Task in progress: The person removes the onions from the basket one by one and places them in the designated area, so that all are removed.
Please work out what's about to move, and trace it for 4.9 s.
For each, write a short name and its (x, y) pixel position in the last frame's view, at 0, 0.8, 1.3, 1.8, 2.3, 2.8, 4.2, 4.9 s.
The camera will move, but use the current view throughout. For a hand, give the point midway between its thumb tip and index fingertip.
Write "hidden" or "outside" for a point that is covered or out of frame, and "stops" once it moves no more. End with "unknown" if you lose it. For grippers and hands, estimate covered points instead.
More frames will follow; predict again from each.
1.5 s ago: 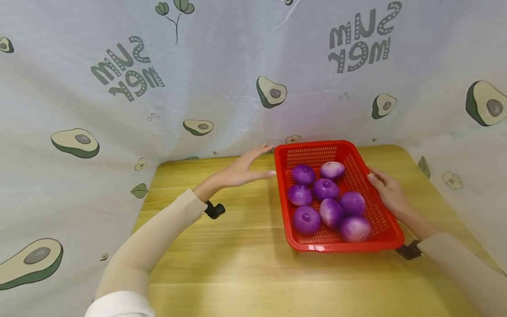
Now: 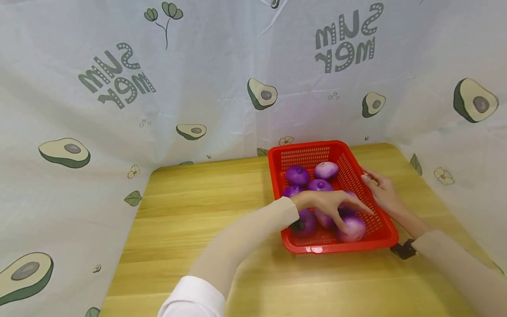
pale purple onion: (352, 229) (351, 227) (352, 224) (357, 214) (340, 191) (306, 171) (218, 170) (203, 180)
left hand: (372, 224) (368, 231) (368, 227) (371, 210) (351, 187) (316, 167) (224, 167) (208, 176)

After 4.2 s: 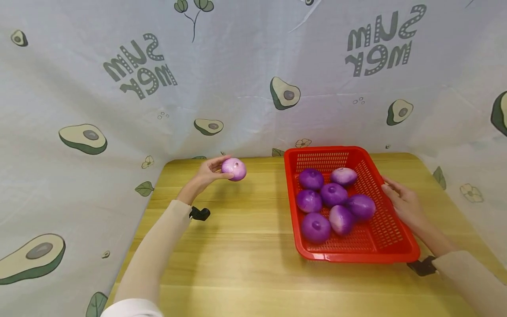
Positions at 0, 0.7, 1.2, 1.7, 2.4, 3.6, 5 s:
pale purple onion: (234, 169) (217, 177) stops
left hand: (240, 166) (222, 174) (221, 174) (220, 174) (230, 155) (303, 161) (362, 208)

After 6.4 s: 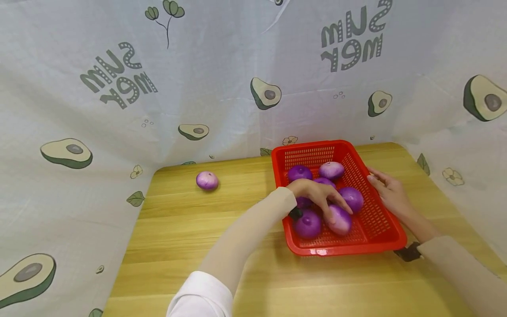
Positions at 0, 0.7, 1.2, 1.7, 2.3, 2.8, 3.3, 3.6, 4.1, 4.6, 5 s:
purple and white onion: (337, 219) (338, 199) (320, 177) (291, 157) (260, 153) (241, 161) (239, 169) (239, 173) (239, 176) (237, 179) (237, 179)
left hand: (354, 220) (352, 196) (333, 173) (302, 154) (269, 152) (251, 159) (250, 168) (251, 172) (250, 176) (250, 172) (264, 162)

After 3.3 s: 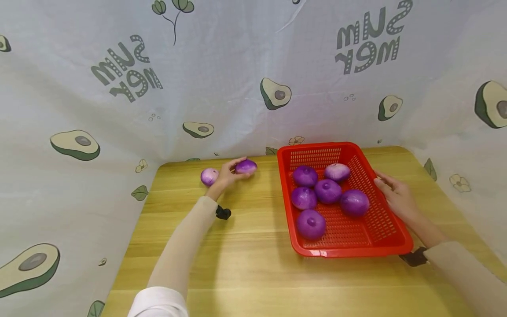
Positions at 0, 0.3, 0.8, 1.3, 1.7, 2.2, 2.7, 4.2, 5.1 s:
purple and white onion: (246, 167) (246, 171) (246, 174) (244, 178) stops
round purple onion: (311, 225) (311, 225) (311, 225) (311, 225) (311, 225) (311, 225) (311, 225) (314, 225) (322, 221)
left hand: (256, 166) (257, 170) (257, 174) (256, 171) (272, 163) (307, 176) (333, 208) (333, 230) (341, 227)

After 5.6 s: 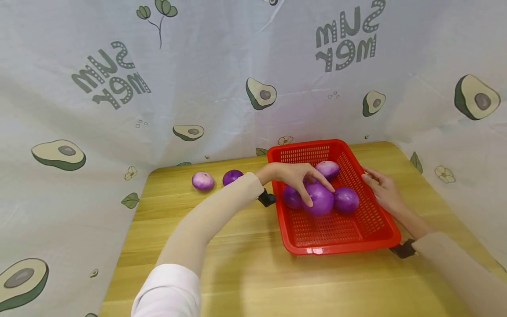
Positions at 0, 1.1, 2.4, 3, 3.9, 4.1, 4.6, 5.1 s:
round purple onion: (318, 199) (256, 169) (214, 200) stops
left hand: (334, 199) (269, 165) (225, 196) (224, 197) (226, 170) (242, 160) (291, 151) (336, 166)

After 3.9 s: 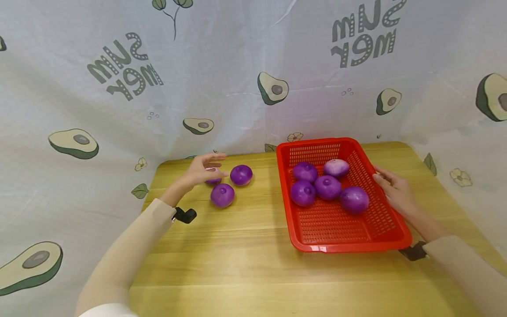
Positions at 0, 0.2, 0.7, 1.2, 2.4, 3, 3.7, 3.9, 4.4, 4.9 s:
oval purple onion: (354, 200) (354, 200) (354, 200) (354, 200) (356, 200) (358, 200) (360, 199) (359, 193) (351, 179) (315, 165)
left hand: (235, 165) (252, 155) (302, 148) (348, 165) (378, 194) (377, 203) (377, 201) (378, 195) (369, 178) (332, 165)

